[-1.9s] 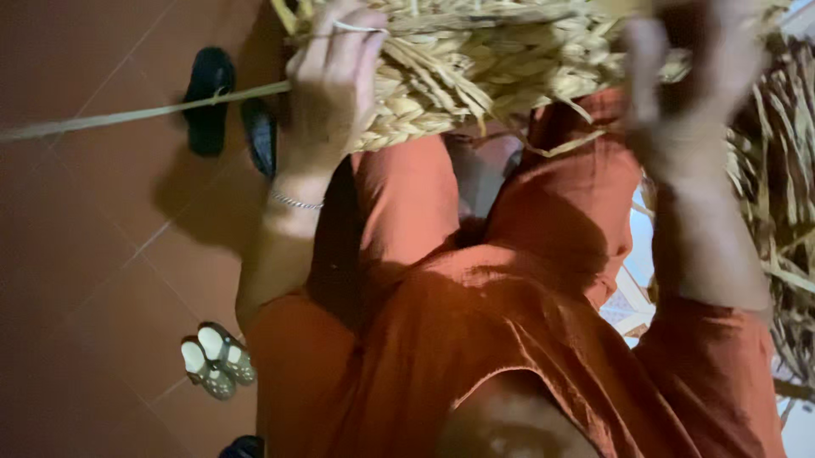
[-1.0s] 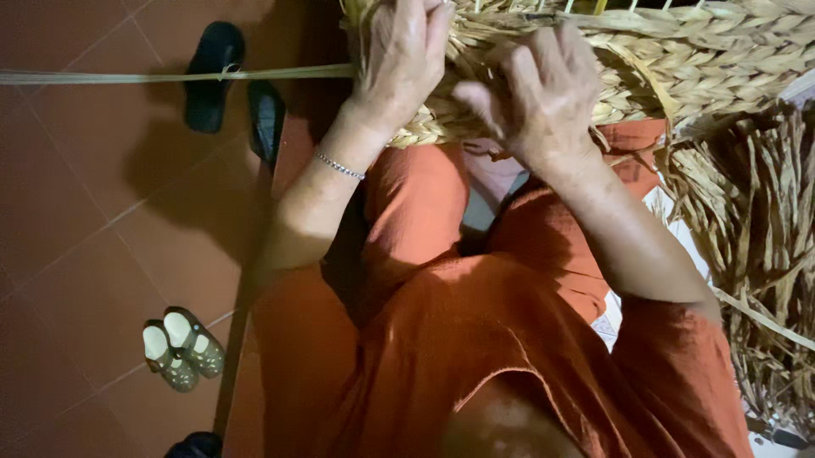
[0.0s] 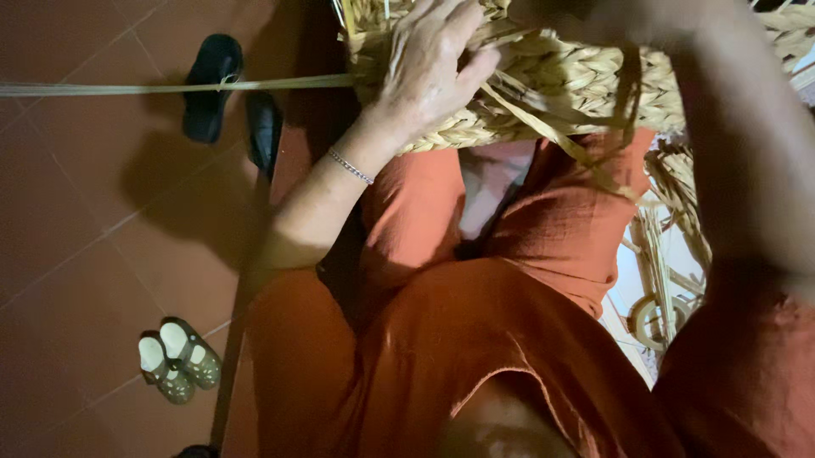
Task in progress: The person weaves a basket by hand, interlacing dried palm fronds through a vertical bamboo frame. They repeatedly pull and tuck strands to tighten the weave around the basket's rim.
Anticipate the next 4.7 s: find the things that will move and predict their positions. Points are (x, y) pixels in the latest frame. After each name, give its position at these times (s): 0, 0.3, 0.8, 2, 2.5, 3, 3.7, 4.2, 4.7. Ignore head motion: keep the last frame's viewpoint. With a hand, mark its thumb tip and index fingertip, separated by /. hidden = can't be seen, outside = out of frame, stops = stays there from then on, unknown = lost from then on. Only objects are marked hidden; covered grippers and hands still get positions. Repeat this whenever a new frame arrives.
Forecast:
woven basket on a yellow frame: (554, 70) (551, 70) (534, 71) (535, 75) (548, 67) (535, 78) (549, 83) (549, 74) (541, 84)
dried palm frond strand: (535, 121) (544, 130) (526, 115) (500, 34) (527, 91) (521, 101) (534, 56) (579, 92) (524, 70)
left hand: (487, 46)/(473, 18) (465, 48)/(488, 6) (460, 29)/(457, 24) (481, 66)/(494, 18) (487, 39)/(495, 13) (486, 23)/(480, 14) (490, 38)/(520, 14) (510, 50)/(523, 6) (493, 46)/(498, 36)

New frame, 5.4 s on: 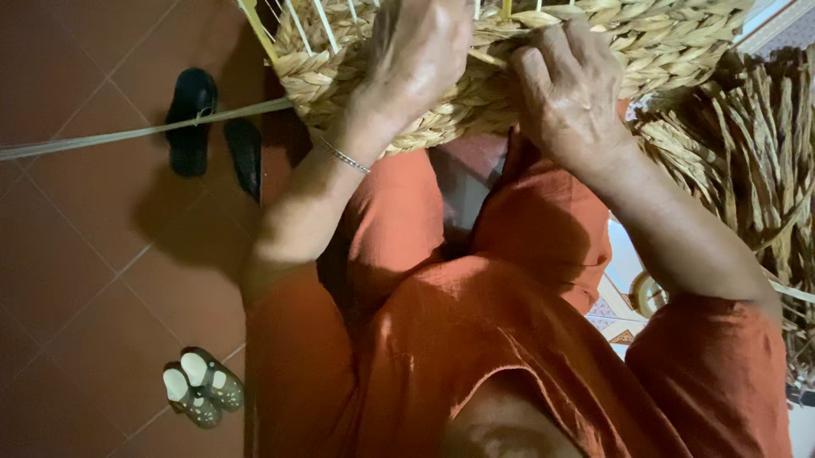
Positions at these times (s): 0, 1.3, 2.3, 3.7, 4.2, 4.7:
dried palm frond strand: (490, 59) (512, 83) (539, 75) (492, 13) (508, 7) hidden
left hand: outside (461, 17)/outside (448, 17)/outside outside (482, 28)/(476, 18) (271, 38)/(239, 21)
right hand: (520, 76)/(526, 60) (531, 27)/(556, 25) (737, 67)/(747, 51) unknown

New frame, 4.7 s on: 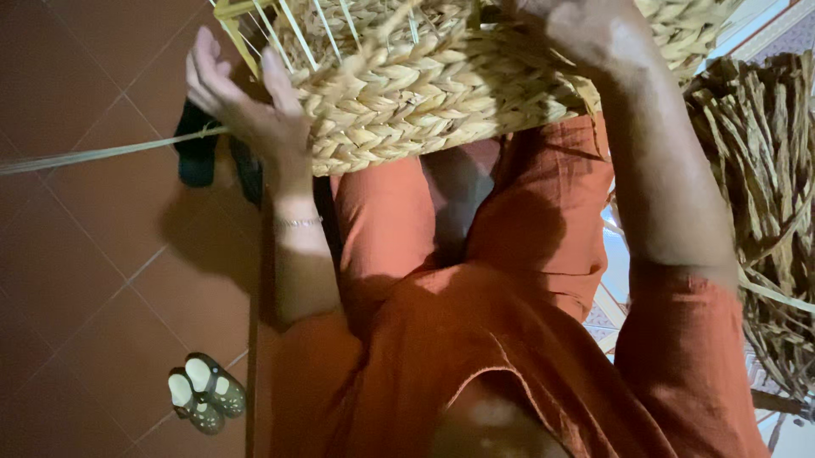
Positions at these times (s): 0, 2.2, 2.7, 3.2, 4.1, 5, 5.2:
woven basket on a yellow frame: hidden (408, 129) (445, 144) (445, 131) (381, 90) (391, 83) (397, 73)
dried palm frond strand: hidden (535, 154) (535, 154) (522, 132) (494, 135) (492, 69) (503, 63)
left hand: (266, 54)/(236, 39) (320, 125)/(302, 106) (438, 124)/(455, 101) (449, 112)/(456, 99) (451, 102)/(458, 90) (462, 70)/(479, 34) (477, 81)/(458, 7)

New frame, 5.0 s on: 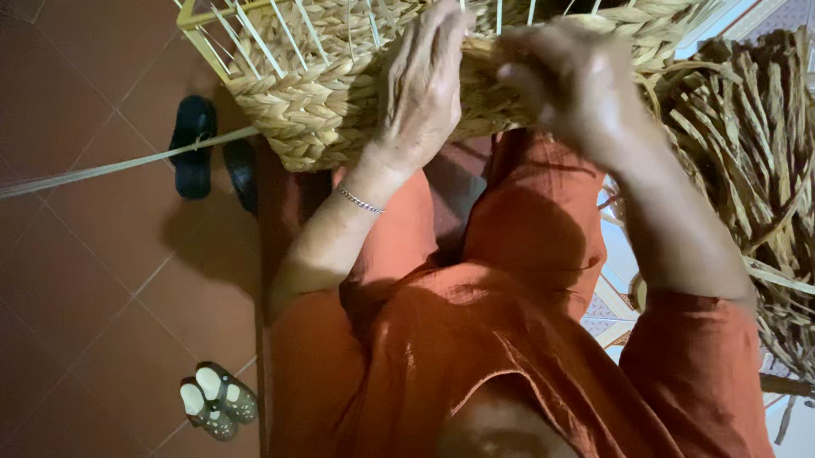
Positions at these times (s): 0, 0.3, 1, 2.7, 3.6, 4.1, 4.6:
woven basket on a yellow frame: (376, 70) (381, 59) (384, 55) (394, 61) (396, 71) (399, 70) (403, 63)
dried palm frond strand: (481, 48) (493, 41) (503, 79) (535, 75) (530, 50) (521, 45) (556, 80)
left hand: (450, 51)/(464, 9) (466, 61)/outside (467, 58)/(467, 19) (506, 64)/(501, 22) (484, 21)/outside (485, 65)/(522, 19) (511, 56)/(517, 25)
right hand: (507, 58)/(505, 45) (538, 46)/(537, 30) (528, 22)/outside (554, 32)/(575, 12) (526, 82)/(558, 68) (539, 75)/(544, 59) (538, 36)/(550, 30)

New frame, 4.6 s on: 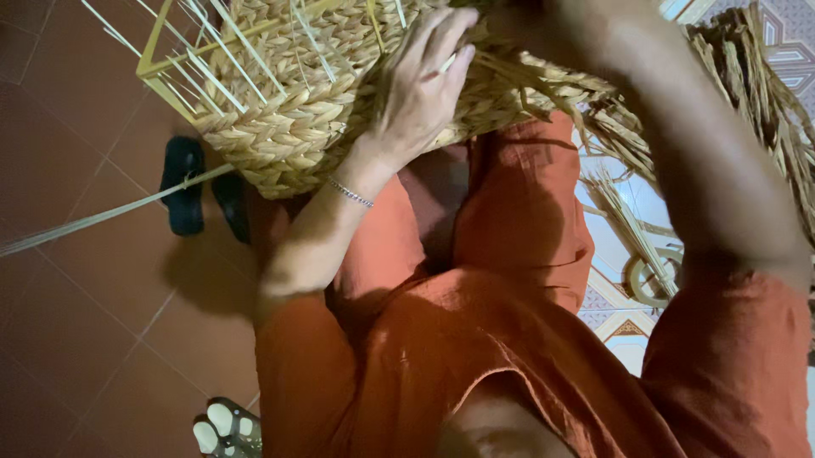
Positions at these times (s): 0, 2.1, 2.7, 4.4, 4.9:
dried palm frond strand: (516, 74) (522, 72) (478, 52) (558, 58) (517, 59)
left hand: (466, 56)/(466, 26) (455, 46)/(454, 41) (462, 78)/(453, 82) (501, 31)/outside (479, 32)/(482, 23)

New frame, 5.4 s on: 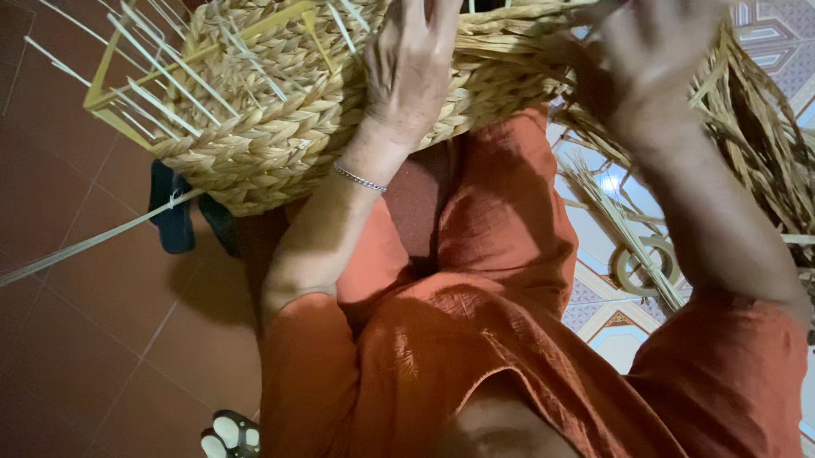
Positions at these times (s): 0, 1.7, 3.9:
woven basket on a yellow frame: (341, 89) (343, 85) (357, 82)
dried palm frond strand: (509, 38) (495, 59) (529, 38)
left hand: (431, 13)/outside (458, 22)/(451, 10) (492, 25)/(490, 15)
right hand: (587, 37)/(594, 15) (500, 14)/(516, 3) unknown

